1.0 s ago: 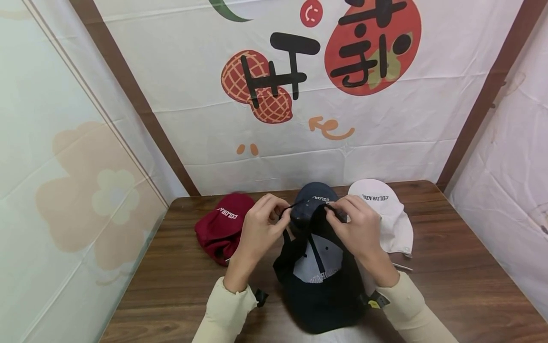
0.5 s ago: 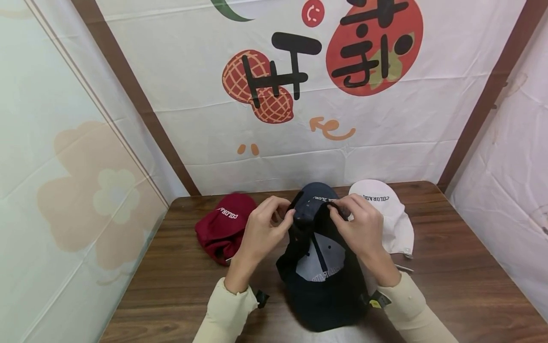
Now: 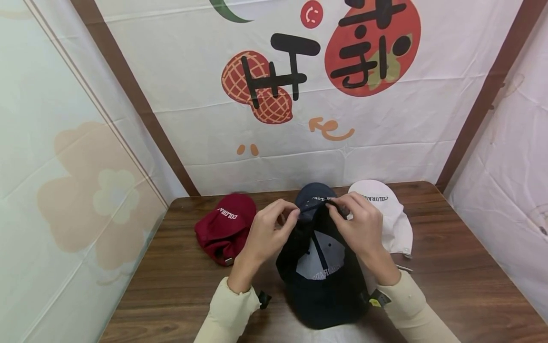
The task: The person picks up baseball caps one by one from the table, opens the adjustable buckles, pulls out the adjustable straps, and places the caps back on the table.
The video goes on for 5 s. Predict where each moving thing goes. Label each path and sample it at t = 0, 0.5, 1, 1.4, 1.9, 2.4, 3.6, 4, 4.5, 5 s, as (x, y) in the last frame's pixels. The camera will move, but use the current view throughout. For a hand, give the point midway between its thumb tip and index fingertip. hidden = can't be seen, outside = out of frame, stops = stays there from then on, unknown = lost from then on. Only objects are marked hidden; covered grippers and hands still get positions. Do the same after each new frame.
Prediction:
black baseball cap: (322, 268) (323, 266) (321, 267) (321, 267) (319, 269) (312, 264) (295, 251) (294, 251) (291, 239) (294, 218)
left hand: (287, 212) (287, 207) (299, 217) (301, 221) (293, 216) (281, 209) (261, 198) (261, 197) (259, 194) (255, 191)
right hand: (319, 203) (319, 203) (316, 204) (314, 206) (313, 208) (311, 211) (313, 234) (313, 236) (311, 230) (316, 212)

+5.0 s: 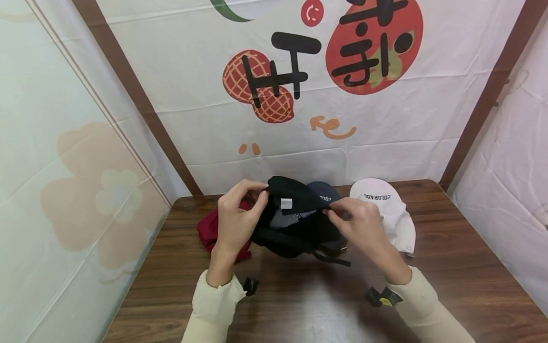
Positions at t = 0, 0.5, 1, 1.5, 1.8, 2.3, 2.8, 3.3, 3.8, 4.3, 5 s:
black baseball cap: (295, 217) (302, 199) (315, 187) (329, 175) (335, 173) (345, 170) (348, 175) (351, 188) (353, 199) (355, 208) (355, 216)
left hand: (256, 189) (259, 187) (277, 183) (296, 178) (307, 177) (323, 174) (333, 179) (345, 196) (354, 210) (354, 220) (351, 224)
right hand: (317, 210) (328, 195) (344, 180) (358, 174) (362, 173) (365, 170) (366, 172) (368, 183) (376, 192) (372, 184) (367, 189)

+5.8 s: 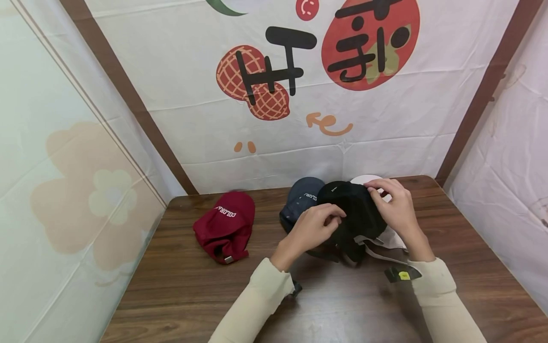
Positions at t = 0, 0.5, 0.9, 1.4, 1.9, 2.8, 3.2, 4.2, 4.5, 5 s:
left hand: (330, 217) (312, 214) (296, 211) (276, 210) (264, 212) (238, 220) (225, 222) (198, 228) stops
right hand: (356, 186) (349, 188) (334, 192) (316, 197) (302, 206) (279, 220) (270, 222) (251, 223) (245, 223) (241, 220)

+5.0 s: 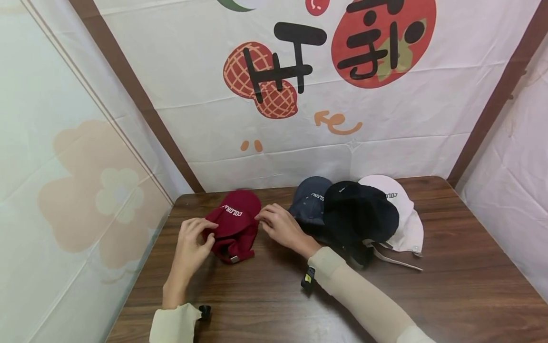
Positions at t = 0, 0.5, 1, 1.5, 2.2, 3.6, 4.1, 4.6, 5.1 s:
red baseball cap: (232, 225) (232, 225) (231, 226) (233, 229) (234, 234) (245, 246) stops
left hand: (203, 231) (206, 233) (206, 234) (207, 233) (211, 232) (221, 219) (224, 215) (226, 211) (226, 210)
right hand: (247, 220) (238, 224) (234, 227) (234, 229) (237, 228) (249, 223) (256, 237) (260, 246) (261, 249)

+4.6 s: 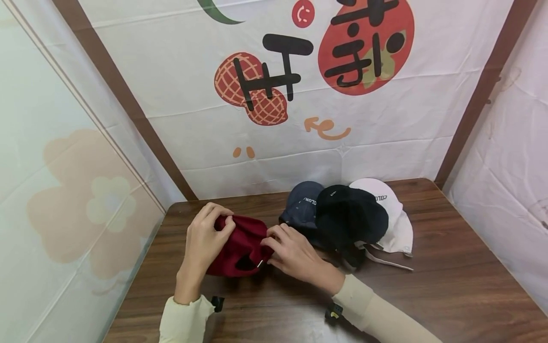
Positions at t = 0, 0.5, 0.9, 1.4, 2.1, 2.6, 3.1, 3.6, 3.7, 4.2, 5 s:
red baseball cap: (238, 247) (237, 248) (240, 245) (244, 243) (277, 269) (291, 259) (300, 253) (300, 249) (299, 247) (304, 247) (303, 249)
left hand: (218, 216) (219, 215) (222, 214) (228, 209) (235, 207) (256, 220) (273, 227) (277, 210) (279, 208) (290, 205) (295, 203)
right hand: (253, 250) (254, 253) (257, 246) (264, 235) (275, 222) (286, 212) (296, 206) (302, 207) (303, 207) (308, 204) (304, 207)

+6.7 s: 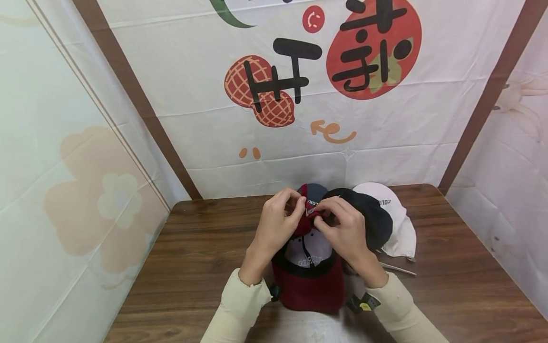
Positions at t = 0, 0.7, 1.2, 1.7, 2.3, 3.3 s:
left hand: (293, 202) (295, 216) (297, 212) (294, 214) (292, 213) (287, 211)

